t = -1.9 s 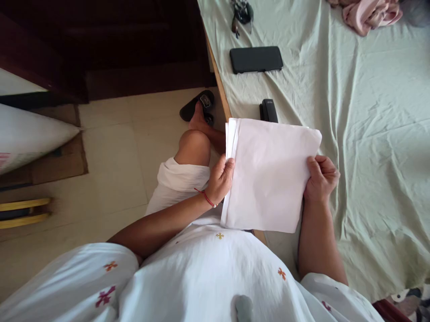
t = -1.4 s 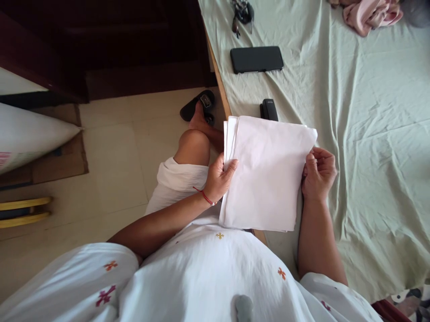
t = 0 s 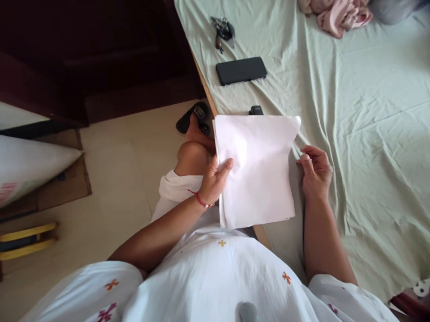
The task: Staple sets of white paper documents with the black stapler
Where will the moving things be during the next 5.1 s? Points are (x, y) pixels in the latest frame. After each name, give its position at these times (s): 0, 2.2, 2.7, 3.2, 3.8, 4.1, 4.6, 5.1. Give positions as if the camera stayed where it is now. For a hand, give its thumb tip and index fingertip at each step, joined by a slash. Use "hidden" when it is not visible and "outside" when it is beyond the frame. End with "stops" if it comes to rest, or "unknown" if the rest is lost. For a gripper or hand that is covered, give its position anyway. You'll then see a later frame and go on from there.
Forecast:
stack of white paper sheets: (256, 170) (273, 170) (268, 201) (280, 159) (292, 168) (290, 191) (290, 197) (287, 187)
right hand: (303, 155)/(304, 149) (314, 206)/(315, 198) (316, 206)/(304, 193) (304, 192)/(305, 184) (308, 207)/(305, 201) (344, 197)/(357, 181) (305, 172)/(309, 180) (308, 163)/(307, 165)

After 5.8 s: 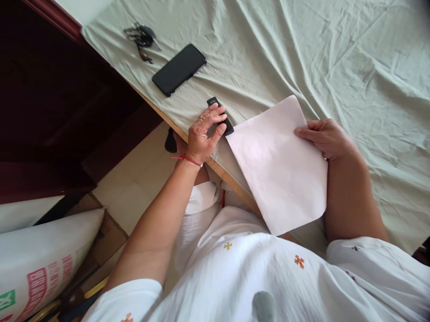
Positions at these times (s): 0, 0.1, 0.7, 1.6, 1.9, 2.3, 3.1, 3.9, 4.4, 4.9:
stack of white paper sheets: (279, 165) (280, 164) (289, 164) (282, 159) (281, 152) (276, 152) (273, 154) (271, 155) (272, 159) (274, 162)
left hand: (226, 125)/(228, 118) (229, 127)/(228, 119) (223, 127)/(226, 115) (221, 126)/(221, 144) (227, 139)/(232, 156) (237, 146)/(229, 158) (230, 143)/(226, 154) (219, 140)/(220, 148) (208, 141)/(212, 148) (208, 140)/(218, 139)
right hand: (294, 132)/(292, 134) (294, 132)/(292, 134) (307, 132)/(305, 130) (303, 128)/(300, 123) (304, 124)/(302, 120) (302, 131)/(300, 127) (299, 131)/(302, 126) (301, 130)/(296, 124) (297, 135)/(294, 128) (297, 137)/(293, 129)

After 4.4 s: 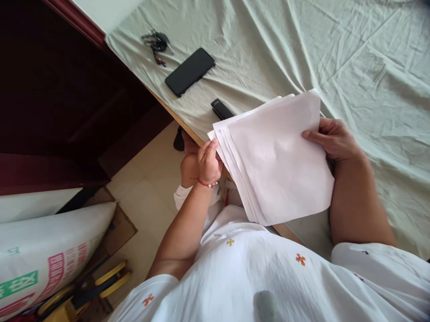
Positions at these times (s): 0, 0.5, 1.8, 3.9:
stack of white paper sheets: (276, 157) (278, 161) (279, 167) (273, 158)
left hand: (215, 139)/(217, 145) (215, 137)/(223, 138) stops

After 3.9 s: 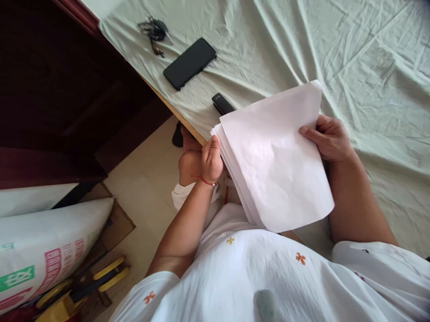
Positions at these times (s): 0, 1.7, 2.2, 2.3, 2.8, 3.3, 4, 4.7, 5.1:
stack of white paper sheets: (275, 157) (275, 156) (270, 158) (270, 157) (270, 157) (268, 156) (267, 158) (267, 163) (268, 163)

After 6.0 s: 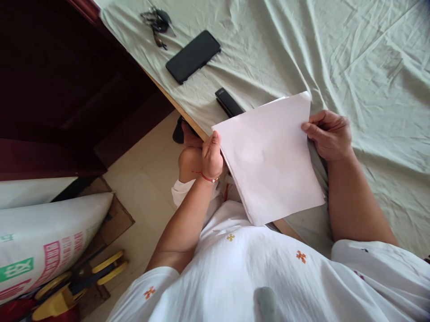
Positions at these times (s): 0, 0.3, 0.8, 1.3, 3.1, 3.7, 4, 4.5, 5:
stack of white paper sheets: (270, 159) (270, 159) (270, 160) (269, 163) (293, 175) (299, 171) (299, 165) (299, 164) (305, 160)
left hand: (214, 132)/(225, 131) (213, 133)/(225, 136) (215, 133)/(224, 136) (215, 131)/(223, 140) (254, 158)/(263, 156) (244, 144)/(240, 143) (235, 132)/(238, 126) (257, 169)/(269, 170) (261, 174)/(271, 168)
right hand: (301, 126)/(307, 128) (300, 126)/(306, 128) (299, 125)/(305, 130) (296, 130)/(299, 129) (316, 138)/(311, 130) (308, 136)/(311, 135) (307, 130)/(309, 128) (304, 130)/(305, 130) (306, 125)/(304, 122)

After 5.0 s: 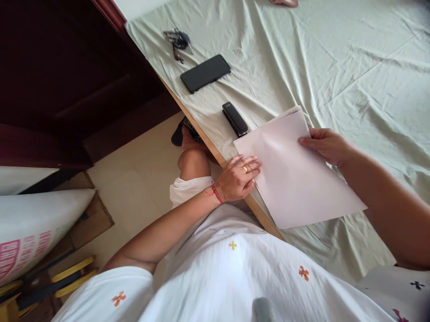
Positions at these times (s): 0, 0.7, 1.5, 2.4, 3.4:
stack of white paper sheets: (294, 171) (289, 171) (286, 170) (286, 164) (294, 192)
left hand: (256, 180)/(265, 176) (260, 171)/(265, 157) (258, 169)/(257, 152) (256, 164)/(254, 148) (263, 160)/(257, 152)
right hand: (296, 142)/(295, 139) (291, 144)/(292, 138) (293, 137)/(294, 138) (295, 134)/(297, 134) (307, 162)/(309, 156)

